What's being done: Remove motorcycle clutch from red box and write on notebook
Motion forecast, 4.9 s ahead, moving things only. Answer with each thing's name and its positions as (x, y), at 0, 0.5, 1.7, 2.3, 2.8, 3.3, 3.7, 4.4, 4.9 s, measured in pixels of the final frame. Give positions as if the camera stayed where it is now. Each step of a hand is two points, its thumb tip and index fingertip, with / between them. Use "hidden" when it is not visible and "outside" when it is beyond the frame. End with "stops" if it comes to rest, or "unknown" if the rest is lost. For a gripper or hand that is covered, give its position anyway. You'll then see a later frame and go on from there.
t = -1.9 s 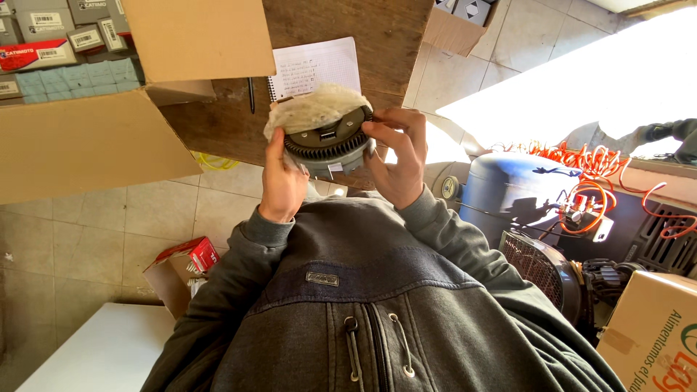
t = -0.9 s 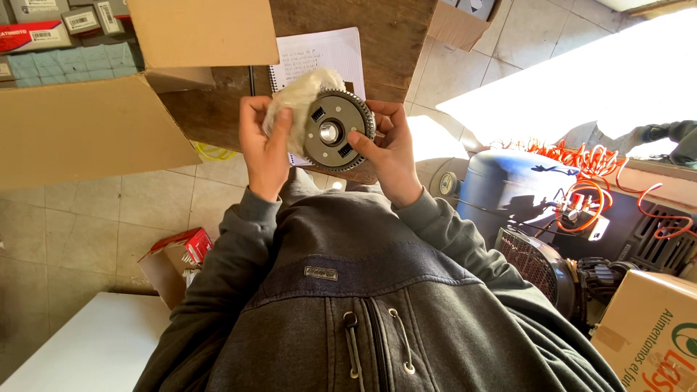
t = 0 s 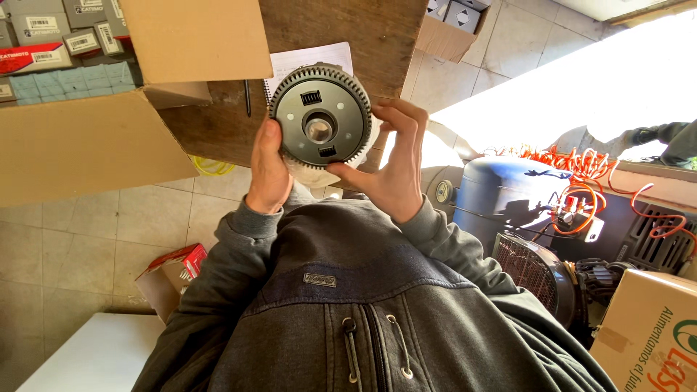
metal motorcycle clutch basket: (319, 118) (324, 129) (321, 128) (381, 131) (330, 160) (353, 124) (351, 130) (348, 134) (351, 127)
bubble wrap bag: (321, 174) (300, 186) (310, 194) (294, 135) (296, 125) (304, 128) (304, 127) (312, 120) (335, 107)
left hand: (267, 121)/(303, 103) (280, 126)/(301, 115) (292, 139)/(296, 147) (285, 143)/(271, 95) (286, 135)/(296, 100) (308, 141)/(298, 136) (304, 121)/(296, 112) (303, 120)/(302, 108) (322, 131)/(305, 103)
right hand: (322, 171)/(377, 107) (298, 173)/(340, 100) (365, 114)/(344, 100) (400, 119)/(380, 115) (342, 147)/(334, 136) (375, 121)/(380, 116) (367, 133)/(380, 120) (354, 142)/(370, 120) (368, 125)/(377, 116)

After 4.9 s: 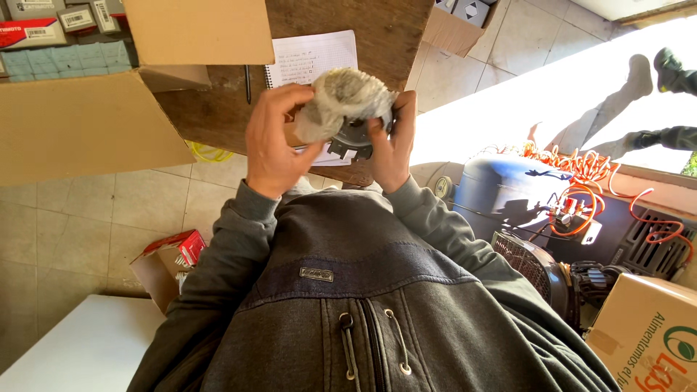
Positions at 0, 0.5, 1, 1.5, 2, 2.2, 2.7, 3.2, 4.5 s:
metal motorcycle clutch basket: (355, 122) (340, 108) (346, 132) (350, 124) (338, 129) (335, 127) (343, 118) (338, 111) (308, 121)
bubble wrap bag: (341, 101) (328, 89) (323, 123) (333, 118) (322, 120) (322, 119) (334, 107) (334, 118) (306, 130)
left hand: (326, 125)/(309, 96) (283, 114)/(287, 113) (296, 106)/(295, 108) (306, 121)/(294, 105) (279, 127)/(286, 128) (268, 125)/(273, 124) (327, 154)/(330, 147) (303, 143)/(280, 126) (274, 126)/(284, 121)
right hand: (374, 120)/(383, 112) (368, 103)/(370, 109) (367, 112)/(366, 90) (377, 110)/(377, 96) (368, 118)/(363, 85) (369, 122)/(367, 87) (366, 123)/(366, 100) (355, 143)/(376, 114) (334, 176)/(350, 178)

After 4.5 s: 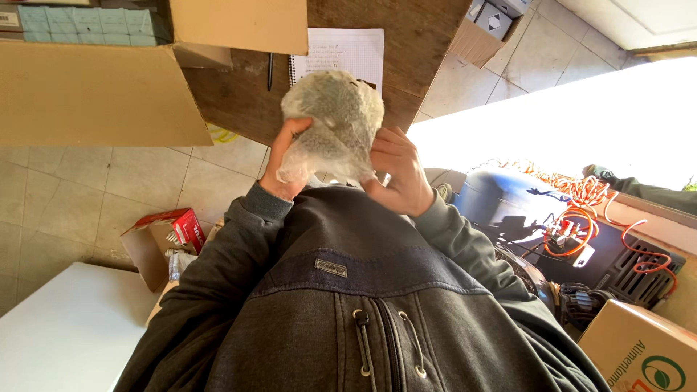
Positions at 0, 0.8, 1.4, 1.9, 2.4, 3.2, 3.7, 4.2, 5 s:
metal motorcycle clutch basket: (334, 115) (340, 163) (352, 137) (346, 143) (348, 153) (362, 155) (351, 103) (333, 117) (334, 93)
bubble wrap bag: (331, 124) (338, 165) (353, 126) (343, 129) (343, 148) (362, 155) (349, 99) (333, 114) (334, 89)
left hand: (297, 116)/(307, 112) (319, 154)/(334, 134) (343, 147)/(316, 100) (311, 110)/(307, 100) (322, 107)/(329, 113) (361, 184)/(356, 128) (329, 113)/(309, 77) (313, 134)/(314, 100) (321, 111)/(316, 76)
right hand: (357, 175)/(371, 179) (340, 189)/(363, 169) (401, 111)/(370, 109) (407, 120)/(392, 97) (339, 185)/(352, 109) (359, 185)/(368, 110) (364, 119)/(356, 82) (349, 135)/(334, 108) (341, 111)/(333, 69)

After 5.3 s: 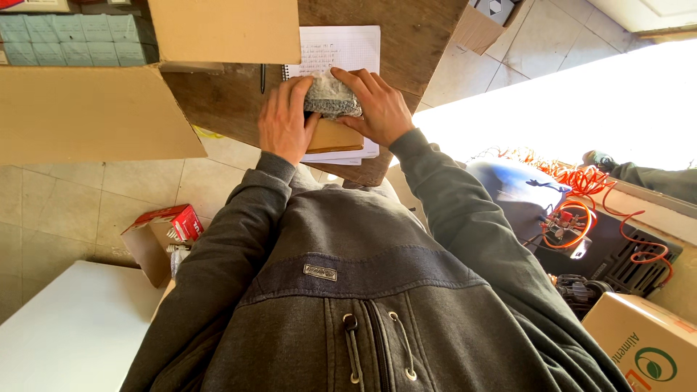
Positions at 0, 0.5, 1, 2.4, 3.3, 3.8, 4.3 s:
red Catimoto cardboard box: (332, 131) (332, 131) (326, 127) (357, 107) (360, 97) (347, 101) (343, 105)
left hand: (317, 113)/(310, 80) (325, 125)/(306, 85) (322, 124)/(312, 109) (319, 128)/(291, 84) (317, 115)/(313, 86) (316, 108)/(318, 84) (326, 134)/(325, 94)
right hand: (333, 119)/(336, 70) (338, 116)/(338, 81) (340, 116)/(341, 69) (338, 147)/(372, 107) (348, 122)/(355, 97) (350, 118)/(353, 91) (329, 144)/(334, 106)

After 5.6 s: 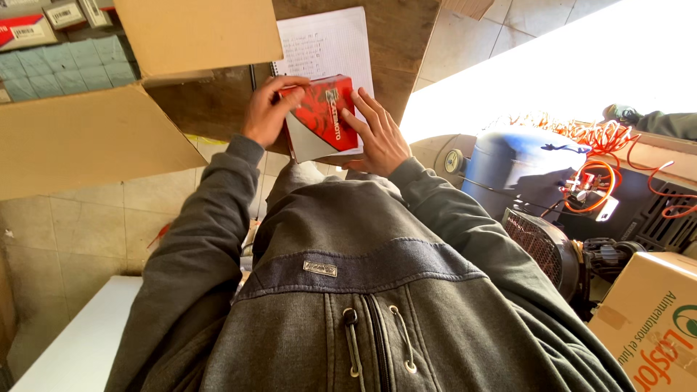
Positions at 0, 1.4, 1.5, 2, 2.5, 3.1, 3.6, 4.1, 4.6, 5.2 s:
red Catimoto cardboard box: (321, 117) (316, 106) (315, 117) (327, 127) (329, 121) (360, 34) hidden hidden hidden hidden
black pen: (253, 77) (253, 77) (253, 77) (253, 77) (253, 77) (253, 77) (253, 77) (252, 81) (308, 108) (292, 84)
left hand: (307, 95)/(311, 80) (262, 120)/(268, 85) (262, 111)/(271, 85) (273, 95)/(279, 76) (276, 93)/(282, 73) (335, 48)/(321, 26) (336, 44)/(327, 22) (256, 88)/(249, 90) (306, 122)/(304, 117) (298, 116)/(302, 119)
right hand: (345, 168)/(339, 110) (363, 149)/(369, 84) (362, 150)/(365, 111) (363, 163)/(375, 133) (366, 150)/(383, 112) (382, 34)/(395, 13) unknown

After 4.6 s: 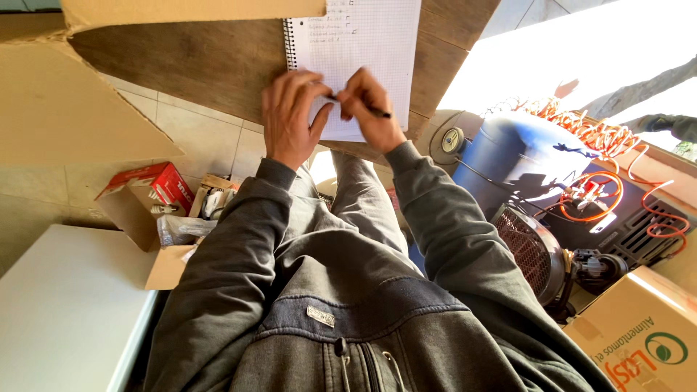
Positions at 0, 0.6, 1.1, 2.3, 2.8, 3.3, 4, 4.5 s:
black pen: (359, 106) (330, 53) (332, 54) (346, 59) (350, 56) (350, 55) (356, 49) (357, 47)
left hand: (327, 98)/(325, 91) (314, 85)/(319, 90) stops
right hand: (340, 92)/(349, 96) (328, 63)/(339, 64) (329, 62)/(339, 63) (335, 65)/(344, 69) (339, 65)/(350, 68) (340, 66)/(353, 68) (344, 62)/(355, 65) (345, 60)/(356, 64)

